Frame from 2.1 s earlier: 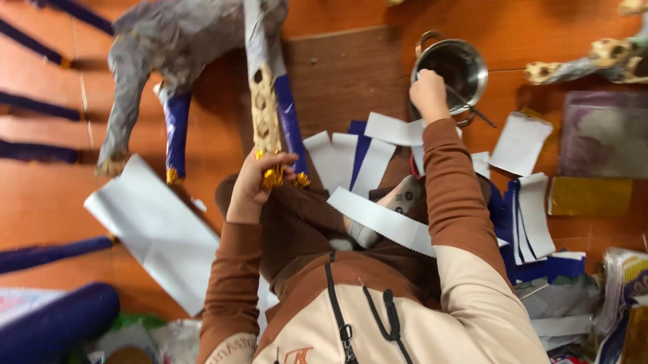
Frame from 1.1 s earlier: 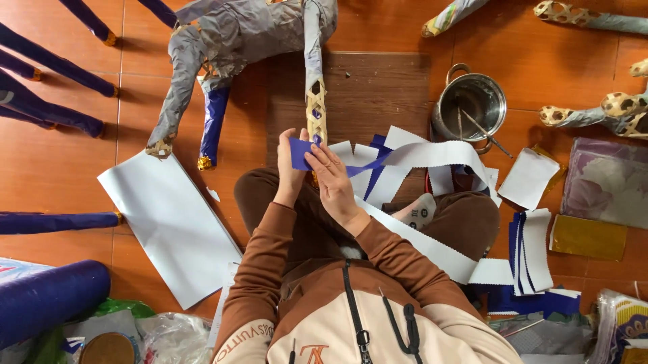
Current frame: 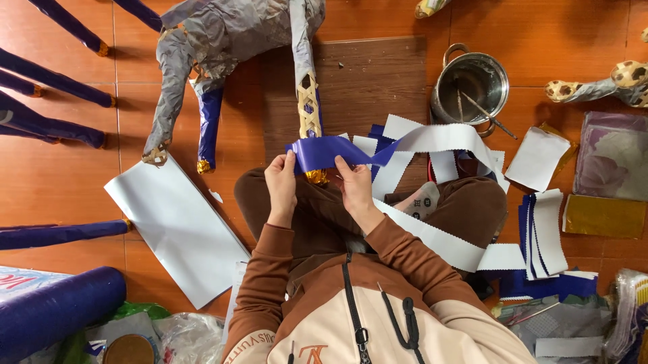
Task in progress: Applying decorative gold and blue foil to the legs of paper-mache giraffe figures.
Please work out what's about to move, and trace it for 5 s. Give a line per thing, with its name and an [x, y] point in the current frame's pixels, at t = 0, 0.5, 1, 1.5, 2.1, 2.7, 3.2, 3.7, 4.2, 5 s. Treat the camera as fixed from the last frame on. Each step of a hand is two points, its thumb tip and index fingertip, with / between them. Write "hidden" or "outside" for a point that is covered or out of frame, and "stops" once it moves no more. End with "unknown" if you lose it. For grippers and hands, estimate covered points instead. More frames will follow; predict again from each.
paper-mache giraffe figure: [243, 28] [243, 28] [244, 25] [244, 33] [242, 36] [232, 32] [237, 35] [243, 40] [239, 37] [234, 38]
long blue foil strip with white back: [397, 147] [395, 142] [389, 133] [395, 148] [253, 136] [339, 102] [335, 127] [284, 141] [331, 85] [301, 138]
left hand: [290, 151]/[296, 159] [296, 157]/[298, 148] [331, 157]/[311, 143] [336, 166]/[312, 146] [272, 110]/[244, 94] [326, 137]/[302, 128] [323, 151]/[295, 128] [283, 128]/[244, 110] [330, 124]/[307, 88] [316, 144]/[287, 117]
right hand: [335, 156]/[340, 163] [335, 155]/[340, 162] [338, 160]/[339, 171] [304, 145]/[310, 149] [299, 150]/[315, 132] [328, 138]/[331, 146] [308, 118]/[305, 131] [303, 120]/[301, 133] [313, 125]/[320, 139] [290, 111]/[288, 114]

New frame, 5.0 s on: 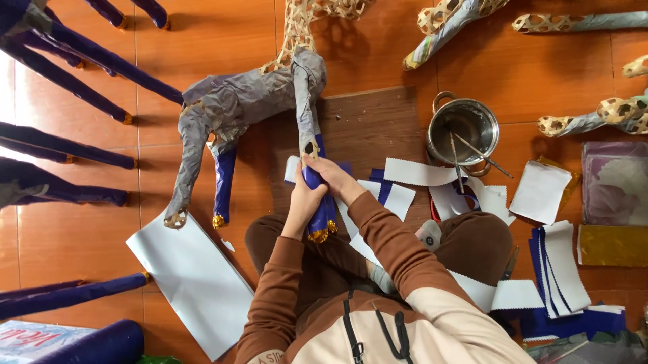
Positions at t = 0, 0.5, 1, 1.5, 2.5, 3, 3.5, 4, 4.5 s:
long blue foil strip with white back: [314, 180] [293, 122] [319, 148] [278, 151] [310, 144] [306, 144] [300, 142] stops
red-handled scissors: [433, 209] [433, 209] [433, 209] [433, 209] [433, 209] [433, 209] [433, 209] [433, 209] [441, 182]
left hand: [328, 184]/[301, 161] [309, 129]/[296, 105] [315, 152]/[303, 147] [319, 162]/[308, 161] [308, 149]/[299, 147] [297, 145]/[302, 152] stops
right hand: [303, 156]/[302, 159] [304, 176]/[313, 151] [314, 150]/[319, 165] [339, 182]/[343, 164] [431, 192]/[443, 179] [440, 186]/[449, 178] [440, 187]/[442, 179] [424, 194]/[433, 181] [435, 187]/[440, 172]

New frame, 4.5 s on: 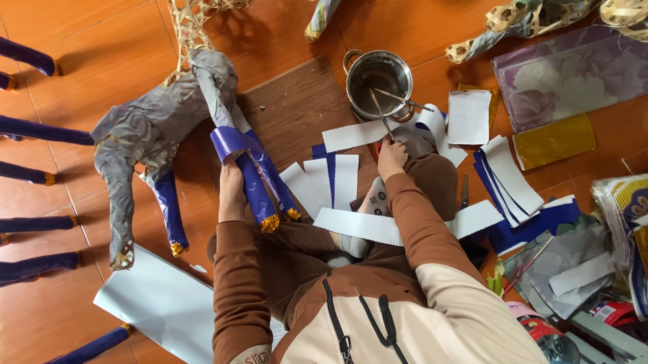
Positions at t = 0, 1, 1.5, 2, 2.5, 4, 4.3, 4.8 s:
paper-mache giraffe figure: [165, 113] [160, 118] [168, 118] [172, 118] [175, 114] [178, 118] stops
long blue foil strip with white back: [231, 145] [239, 145] [246, 148] [250, 145] [255, 144] [278, 142] [274, 145] [260, 159]
red-handled scissors: [379, 150] [278, 210] [271, 211] [262, 191] [270, 170] [382, 157] stops
left hand: [228, 152]/[240, 154] [237, 149]/[237, 145] [239, 149]/[236, 145] [249, 154]/[241, 146] [250, 154]/[238, 141] [274, 148]/[244, 140] [278, 155]/[246, 143] [287, 161]/[247, 143]
right hand: [387, 152]/[388, 136] [286, 210]/[286, 204] [276, 203]/[271, 195] [257, 184]/[256, 167] [275, 175]/[273, 165] [284, 141]/[288, 147] [290, 149]/[292, 159] [247, 148]/[248, 144]

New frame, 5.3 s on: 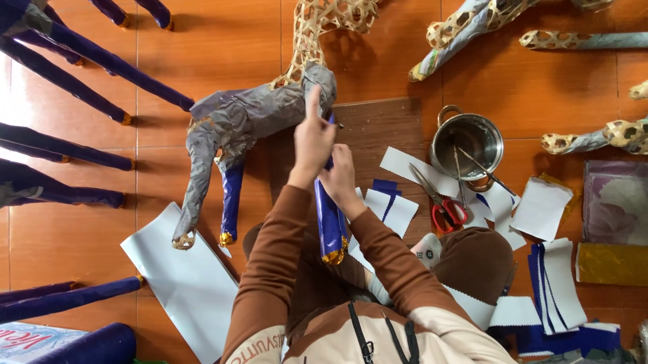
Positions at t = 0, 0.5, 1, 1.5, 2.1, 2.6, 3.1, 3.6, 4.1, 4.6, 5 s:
long blue foil strip with white back: [326, 157] [329, 143] [321, 147] [309, 144] [310, 145] [318, 147] [317, 143] [308, 139] [312, 138] [338, 146] [331, 147]
thin glue stick: [459, 174] [459, 174] [459, 174] [459, 174] [433, 178] [380, 159] [404, 135] [489, 161] stops
left hand: [329, 127]/[311, 86] [341, 143]/[319, 139] [336, 148]/[312, 135] [325, 151]/[327, 133] [322, 140]/[325, 128] [316, 145]/[314, 128] [322, 159]/[317, 124] [325, 159]/[322, 122] [331, 148]/[325, 117] [324, 134]/[322, 124] [346, 151]/[320, 136]
right hand: [315, 162]/[324, 146] [334, 144]/[336, 147] [338, 140]/[342, 141] [354, 143]/[355, 136] [419, 193]/[426, 178] [391, 188]/[386, 180] [403, 168]/[398, 158] [407, 157]/[411, 144] [401, 154]/[403, 150] [345, 148]/[347, 152] [343, 151]/[342, 156]

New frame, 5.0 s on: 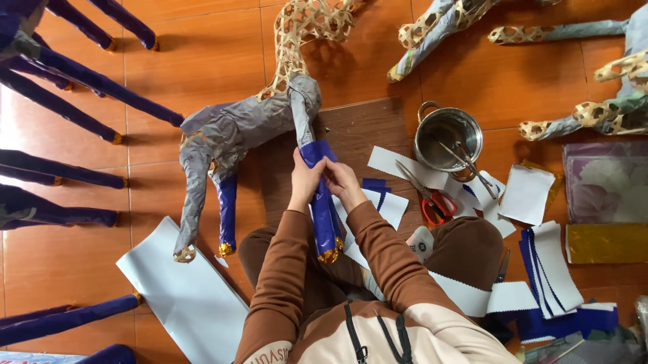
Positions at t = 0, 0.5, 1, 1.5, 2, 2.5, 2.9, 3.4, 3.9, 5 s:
paper-mache giraffe figure: [251, 121] [249, 123] [251, 124] [255, 120] [244, 116] [257, 112] [294, 84] [300, 100] [313, 102] [313, 102]
long blue foil strip with white back: [317, 155] [312, 162] [315, 167] [320, 163] [305, 152] [322, 118] [362, 97] [368, 112] [402, 98] [402, 98]
small gold foil sheet with white back: [526, 194] [526, 194] [526, 194] [526, 194] [526, 194] [526, 194] [526, 194] [526, 194] [526, 194] [514, 177]
left hand: [328, 158]/[301, 145] [330, 168]/[292, 149] [295, 151]/[310, 160] [319, 135]/[302, 134] [164, 223]/[166, 221] [218, 203]/[219, 198] [252, 173]/[252, 166] [269, 217]/[267, 204] [270, 223]/[269, 213] [314, 223]/[313, 212]
right hand: [325, 158]/[326, 163] [303, 147]/[311, 155] [318, 152]/[308, 172] [309, 207]/[321, 188] [308, 227]/[322, 195] [353, 161]/[357, 143] [394, 145]/[396, 130] [461, 161]/[465, 155] [490, 185]/[515, 179] [537, 173]/[538, 171]

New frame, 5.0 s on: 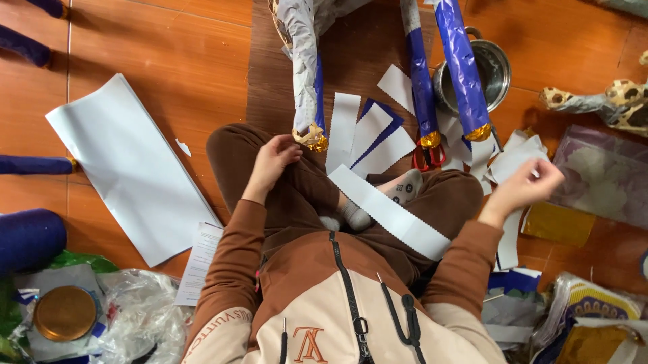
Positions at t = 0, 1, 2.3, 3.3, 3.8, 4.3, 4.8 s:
paper-mache giraffe figure: [329, 12] outside outside outside outside stops
small gold foil sheet with white back: [520, 162] [526, 168] [458, 136] [283, 167] [296, 161] [271, 132] [276, 126]
left hand: [293, 151]/[294, 138] [320, 162]/[328, 133] [297, 141]/[296, 141] [279, 135]/[269, 115] [274, 159]/[277, 173] [263, 123]/[281, 128] [283, 137]/[285, 125]
right hand: [535, 163]/[538, 162] [490, 178]/[497, 179] [444, 142]/[449, 152] [301, 179]/[308, 179] [298, 160]/[296, 160] [282, 164]/[280, 159] [294, 126]/[296, 126]

